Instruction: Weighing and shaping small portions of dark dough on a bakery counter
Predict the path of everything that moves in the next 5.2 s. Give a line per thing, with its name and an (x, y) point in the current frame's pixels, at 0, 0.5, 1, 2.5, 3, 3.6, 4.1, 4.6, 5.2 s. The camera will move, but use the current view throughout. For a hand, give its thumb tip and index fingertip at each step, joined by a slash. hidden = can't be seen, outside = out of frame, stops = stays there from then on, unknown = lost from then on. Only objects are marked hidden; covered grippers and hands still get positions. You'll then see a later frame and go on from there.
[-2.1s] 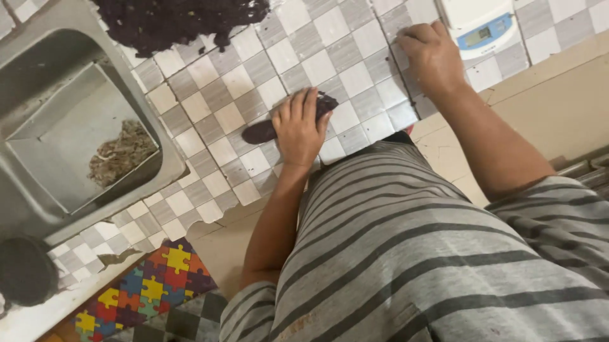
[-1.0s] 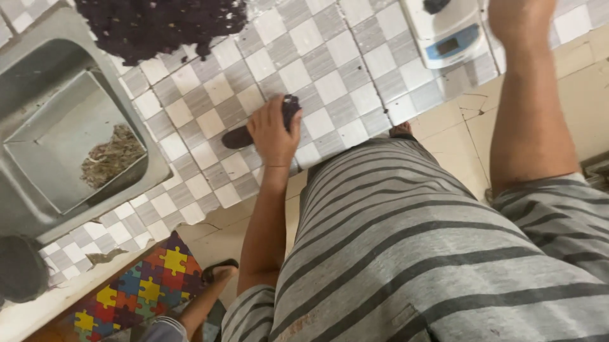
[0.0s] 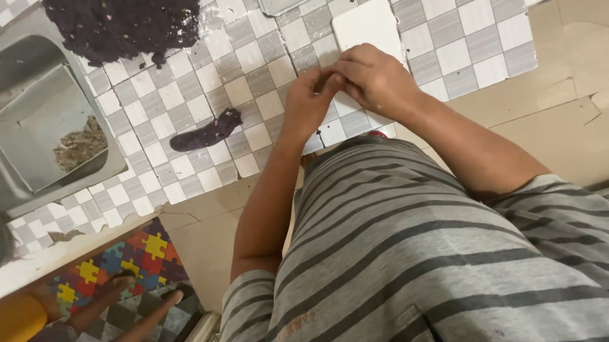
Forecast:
dark purple dough log: (207, 134) (207, 134) (207, 134) (207, 134) (207, 134) (207, 134) (207, 134) (207, 128) (261, 89)
small dark dough portion: (361, 35) (363, 33) (366, 35) (366, 35) (337, 59) (301, 87) (263, 118) hidden hidden
left hand: (342, 75)/(342, 74) (259, 81)/(261, 73) (281, 90)/(283, 86) (267, 106)/(270, 91) (249, 86)/(285, 69) (229, 115)/(265, 56) (213, 147)/(213, 109) (236, 125)/(218, 104) (289, 85)/(279, 43)
right hand: (336, 81)/(331, 66) (363, 37)/(365, 22) (363, 43)/(379, 13) (417, 12)/(422, 29) (293, 126)/(284, 119) (270, 144)/(267, 94) (283, 86)/(263, 89) (258, 73)/(243, 39) (304, 121)/(310, 86)

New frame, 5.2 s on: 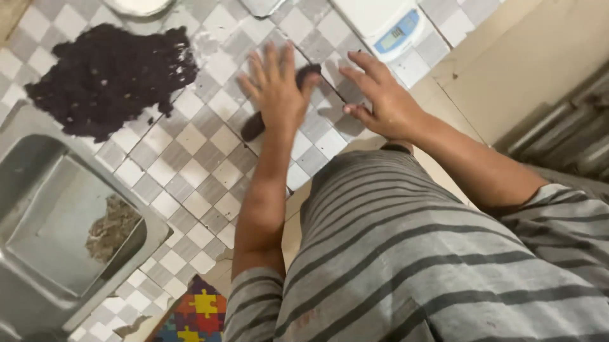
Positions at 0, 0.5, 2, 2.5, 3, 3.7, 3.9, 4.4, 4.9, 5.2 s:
dark purple dough log: (281, 101) (270, 96) (264, 87) (264, 87) (264, 87) (253, 92) (239, 70) (264, 107) (281, 132) (229, 72)
left hand: (313, 83)/(283, 47) (267, 129)/(248, 112) (220, 152)/(194, 149) (219, 148)/(194, 146) (220, 158)/(201, 153) (228, 176)/(212, 164) (228, 172)/(213, 162) (233, 173)/(218, 163) (229, 172)/(216, 162) (227, 171)/(216, 161)
right hand: (345, 111)/(342, 72) (290, 98)/(274, 75) unknown

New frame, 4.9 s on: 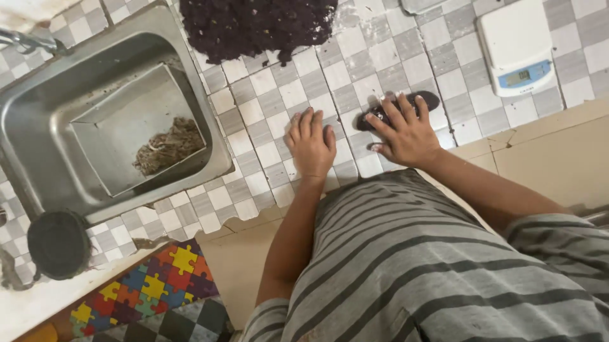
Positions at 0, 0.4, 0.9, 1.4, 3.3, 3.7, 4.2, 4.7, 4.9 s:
dark purple dough log: (398, 110) (371, 39) (383, 94) (385, 99) (372, 80) (382, 113) (380, 79) (385, 103) (387, 114)
right hand: (371, 142)/(364, 107) (332, 18)/outside (393, 110)/(393, 81) (412, 115)/(415, 93) unknown

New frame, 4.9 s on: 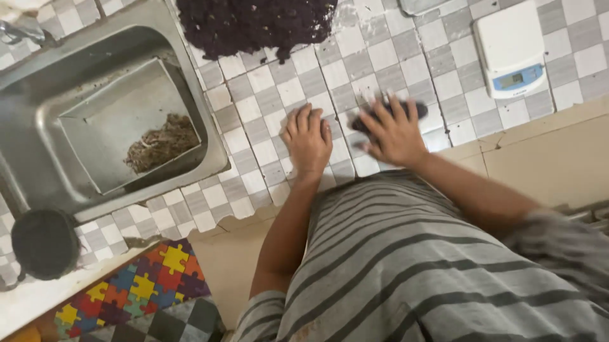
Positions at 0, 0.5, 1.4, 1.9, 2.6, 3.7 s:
dark purple dough log: (388, 116) (381, 76) (397, 102) (400, 81) (406, 82) (396, 86)
left hand: (328, 125)/(322, 115) (355, 115)/(346, 96) (403, 106)/(388, 81) (395, 82)/(372, 59) outside (419, 84)/(401, 84)
right hand: (361, 145)/(358, 112) (356, 95)/(358, 54) (407, 127)/(404, 85) (418, 98)/(409, 52) (433, 102)/(437, 59) (452, 93)/(459, 52)

